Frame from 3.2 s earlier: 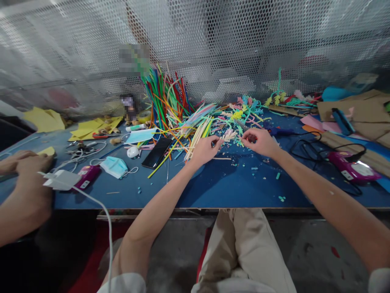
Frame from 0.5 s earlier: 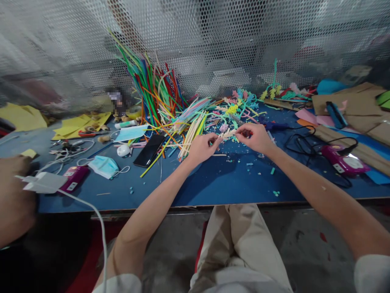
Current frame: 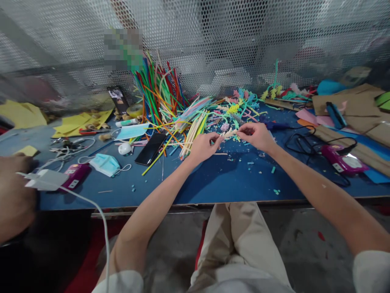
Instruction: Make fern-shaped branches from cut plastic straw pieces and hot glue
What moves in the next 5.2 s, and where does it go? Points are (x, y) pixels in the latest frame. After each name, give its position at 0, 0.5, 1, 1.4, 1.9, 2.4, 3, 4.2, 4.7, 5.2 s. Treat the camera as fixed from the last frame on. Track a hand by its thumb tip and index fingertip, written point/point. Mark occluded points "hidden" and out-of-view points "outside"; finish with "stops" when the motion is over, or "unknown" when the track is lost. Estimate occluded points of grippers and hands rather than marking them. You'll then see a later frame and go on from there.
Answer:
pale pink fern-shaped straw branch: (229, 134) (230, 134) (230, 134) (230, 133) (232, 132) (249, 117) (261, 104) (234, 108) (233, 118) (230, 122)
left hand: (224, 138)/(221, 146) (223, 137)/(220, 146) (222, 137)/(221, 143) (222, 137)/(221, 140) (222, 138)/(221, 141) (205, 126)/(206, 128) (180, 116)/(175, 110) (203, 128)/(208, 126) (209, 131)/(211, 126) (210, 129)/(210, 128)
right hand: (236, 134)/(238, 136) (236, 134)/(238, 136) (237, 132)/(238, 134) (238, 131)/(238, 134) (241, 129)/(242, 132) (257, 115)/(257, 119) (268, 103)/(268, 109) (243, 106)/(240, 115) (242, 118)/(244, 122) unknown

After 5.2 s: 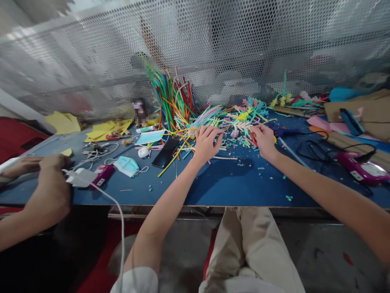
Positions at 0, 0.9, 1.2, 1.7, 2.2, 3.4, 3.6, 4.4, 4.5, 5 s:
pale pink fern-shaped straw branch: (240, 128) (235, 136) (236, 137) (235, 137) (237, 136) (235, 138) (235, 138) (235, 136) (233, 137) (235, 159)
left hand: (221, 135)/(222, 134) (224, 139)/(224, 138) (226, 140)/(225, 140) (225, 139)/(225, 140) (229, 141)/(226, 138) (227, 139)/(227, 139) (228, 140)/(227, 139) (225, 139)/(225, 140) (224, 139)/(223, 142) (231, 159)/(225, 164)

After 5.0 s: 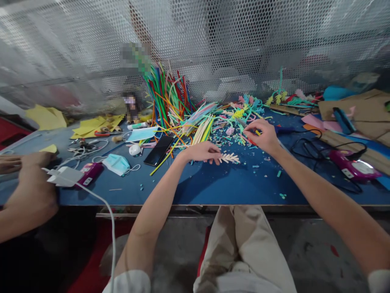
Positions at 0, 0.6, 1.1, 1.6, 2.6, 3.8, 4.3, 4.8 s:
left hand: (225, 157)/(220, 162) (223, 159)/(222, 162) (224, 148)/(227, 148) (228, 145)/(231, 146) (222, 147)/(224, 148) unknown
right hand: (244, 132)/(246, 134) (238, 138)/(243, 138) (235, 141)/(236, 143) (231, 145)/(238, 144) (230, 145)/(230, 142) (238, 140)/(238, 142) stops

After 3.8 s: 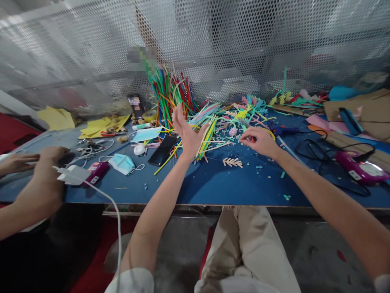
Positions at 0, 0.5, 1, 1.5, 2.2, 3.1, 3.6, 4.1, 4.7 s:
right hand: (241, 140)/(241, 142) (240, 140)/(241, 142) (242, 139)/(243, 140) (236, 144)/(235, 144) (236, 139)/(241, 126) (237, 140)/(243, 130) (238, 139)/(245, 135) (239, 138)/(243, 136) (238, 139)/(240, 135)

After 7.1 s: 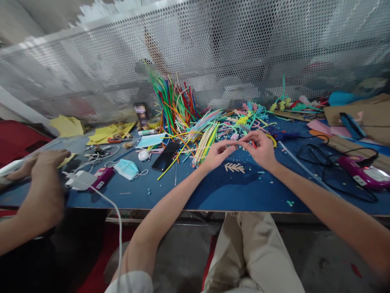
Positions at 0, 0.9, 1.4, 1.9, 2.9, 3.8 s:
right hand: (239, 144)/(245, 139) (243, 143)/(246, 144) (245, 139)/(246, 140) (237, 147)/(236, 147) (255, 134)/(256, 135) (261, 134)/(253, 135)

